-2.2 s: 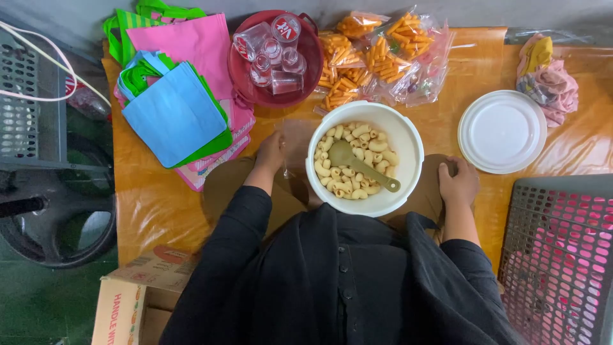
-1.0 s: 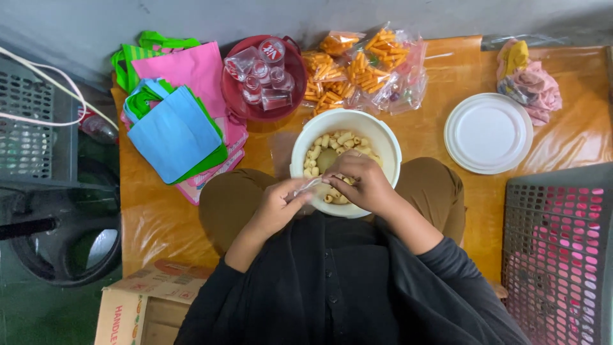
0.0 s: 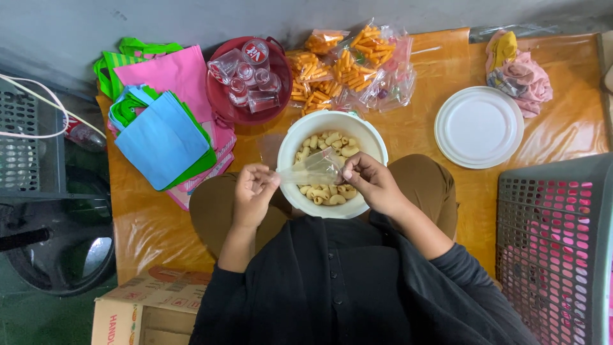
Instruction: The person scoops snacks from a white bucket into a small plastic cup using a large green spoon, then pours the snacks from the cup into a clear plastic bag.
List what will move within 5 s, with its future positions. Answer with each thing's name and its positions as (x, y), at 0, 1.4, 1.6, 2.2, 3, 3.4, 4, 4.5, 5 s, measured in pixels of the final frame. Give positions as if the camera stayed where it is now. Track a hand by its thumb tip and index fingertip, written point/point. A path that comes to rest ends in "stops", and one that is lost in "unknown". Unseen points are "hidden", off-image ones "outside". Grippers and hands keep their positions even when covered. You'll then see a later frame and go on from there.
large green spoon: (330, 167) (330, 167) (330, 167) (333, 171) (342, 141) (343, 159) (325, 147) (355, 166) (368, 160)
small clear plastic bag: (311, 171) (310, 200) (303, 203) (279, 171) (295, 159) stops
left hand: (277, 179)/(266, 171) (291, 224)/(289, 180) (308, 245)/(308, 175) (294, 189)/(263, 130) (311, 173)/(284, 135) (313, 173)/(288, 136) stops
right hand: (344, 172)/(342, 172) (322, 205)/(303, 198) (310, 218)/(286, 219) (357, 192)/(346, 187) (331, 156)/(334, 154) (335, 175)/(338, 174) (327, 169)/(324, 165) (373, 160)/(371, 164) (425, 147)/(406, 158)

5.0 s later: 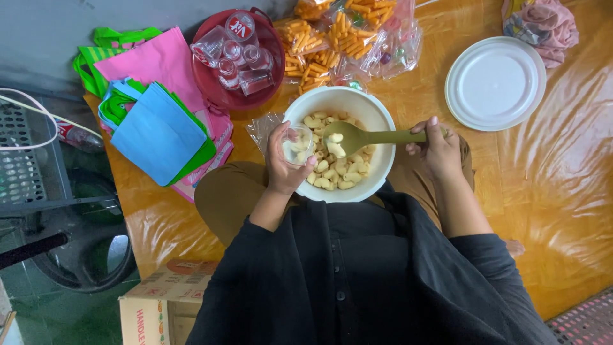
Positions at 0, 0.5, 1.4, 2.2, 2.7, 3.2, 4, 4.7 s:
large green spoon: (374, 137) (375, 123) (372, 122) (343, 140) (362, 153) (373, 146) (366, 148) (369, 154)
right hand: (435, 117)/(415, 130) (441, 119)/(434, 124) (434, 123)/(423, 131) (409, 179)/(389, 170) (385, 138)/(385, 141) (429, 117)/(418, 129) (385, 138)/(388, 140) (405, 124)/(401, 134)

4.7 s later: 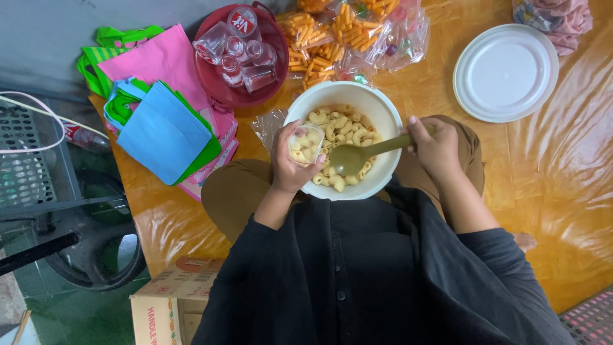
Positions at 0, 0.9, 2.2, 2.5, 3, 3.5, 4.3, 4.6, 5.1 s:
large green spoon: (375, 149) (372, 162) (365, 162) (385, 147) (376, 139) (370, 155) (372, 138) (383, 142) (367, 158)
right hand: (412, 118)/(408, 128) (412, 125)/(406, 137) (400, 132)/(394, 141) (451, 112)/(439, 127) (439, 181)/(427, 165) (394, 131)/(395, 138) (446, 166)/(424, 159) (405, 138)/(407, 140) (400, 131)/(395, 140)

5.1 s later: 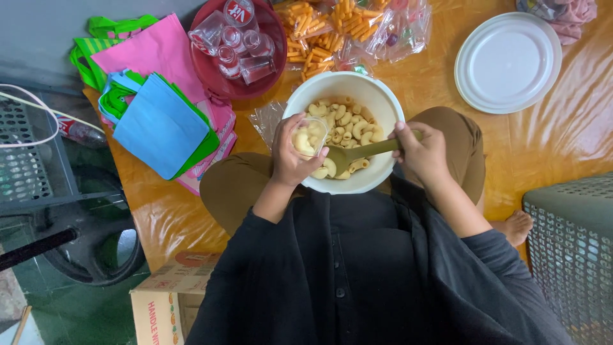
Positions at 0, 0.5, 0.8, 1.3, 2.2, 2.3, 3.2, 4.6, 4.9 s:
large green spoon: (368, 150) (400, 117) (389, 123) (353, 161) (374, 133) (390, 130) (371, 156) (352, 164) (367, 158)
left hand: (326, 151)/(302, 115) (327, 149)/(303, 115) (326, 149)/(302, 117) (328, 151)/(303, 116) (330, 148)/(304, 116) (330, 148)/(304, 115) (330, 148)/(305, 114) (312, 139)/(296, 113) (325, 149)/(293, 111)
right hand: (401, 123)/(396, 133) (487, 129)/(457, 134) (457, 148)/(436, 141) (369, 145)/(369, 149) (434, 183)/(421, 170) (441, 162)/(431, 155) (382, 138)/(387, 139) (361, 169)/(365, 167) (391, 133)/(392, 143)

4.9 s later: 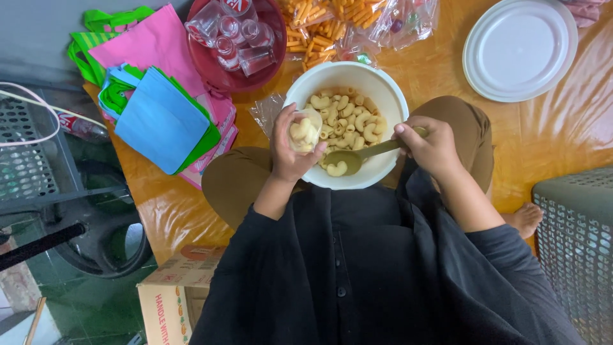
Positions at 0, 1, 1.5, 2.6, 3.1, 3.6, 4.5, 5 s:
large green spoon: (369, 151) (393, 114) (368, 145) (362, 128) (352, 142) (333, 130) stops
small clear plastic bag: (305, 131) (309, 131) (307, 132) (309, 131) (309, 130) (320, 137) (330, 136) (325, 148)
left hand: (325, 144)/(291, 105) (328, 145)/(302, 113) (327, 142)/(300, 110) (328, 144)/(301, 113) (311, 131)/(308, 116) (328, 153)/(322, 106) (350, 162)/(330, 123) (326, 133)/(331, 126)
right hand: (394, 125)/(395, 135) (467, 134)/(446, 129) (387, 125)/(390, 132) (430, 176)/(416, 155) (366, 160)/(364, 145) (328, 166)/(329, 132) (343, 134)/(339, 113) (336, 143)/(335, 137)

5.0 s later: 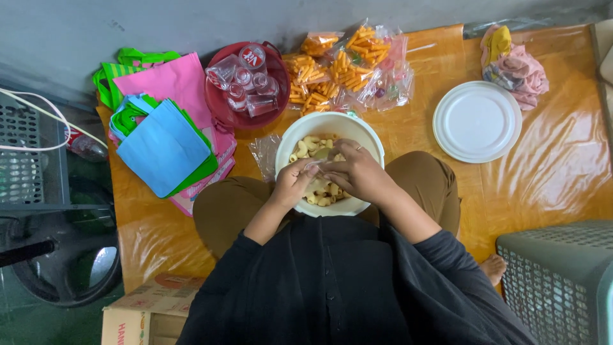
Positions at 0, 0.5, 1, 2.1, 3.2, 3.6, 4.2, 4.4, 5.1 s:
small clear plastic bag: (315, 178) (314, 173) (316, 177) (318, 178) (314, 186) (342, 118) (343, 50) stops
small clear plastic bag: hidden hidden hidden hidden hidden hidden (270, 147) (271, 149) (251, 157)
left hand: (317, 166)/(322, 161) (332, 181)/(321, 161) (325, 178)/(321, 164) (309, 165)/(312, 162) (296, 177)/(301, 176) (232, 170)/(232, 163) (287, 151)/(284, 160) (285, 172)/(284, 165) (251, 161)/(243, 153)
right hand: (325, 175)/(325, 170) (332, 163)/(335, 160) (331, 170)/(331, 161) (330, 164)/(332, 163) (329, 180)/(337, 179) (395, 108)/(382, 115) (426, 179)/(431, 173) (427, 179)/(431, 176) (428, 169)/(430, 171)

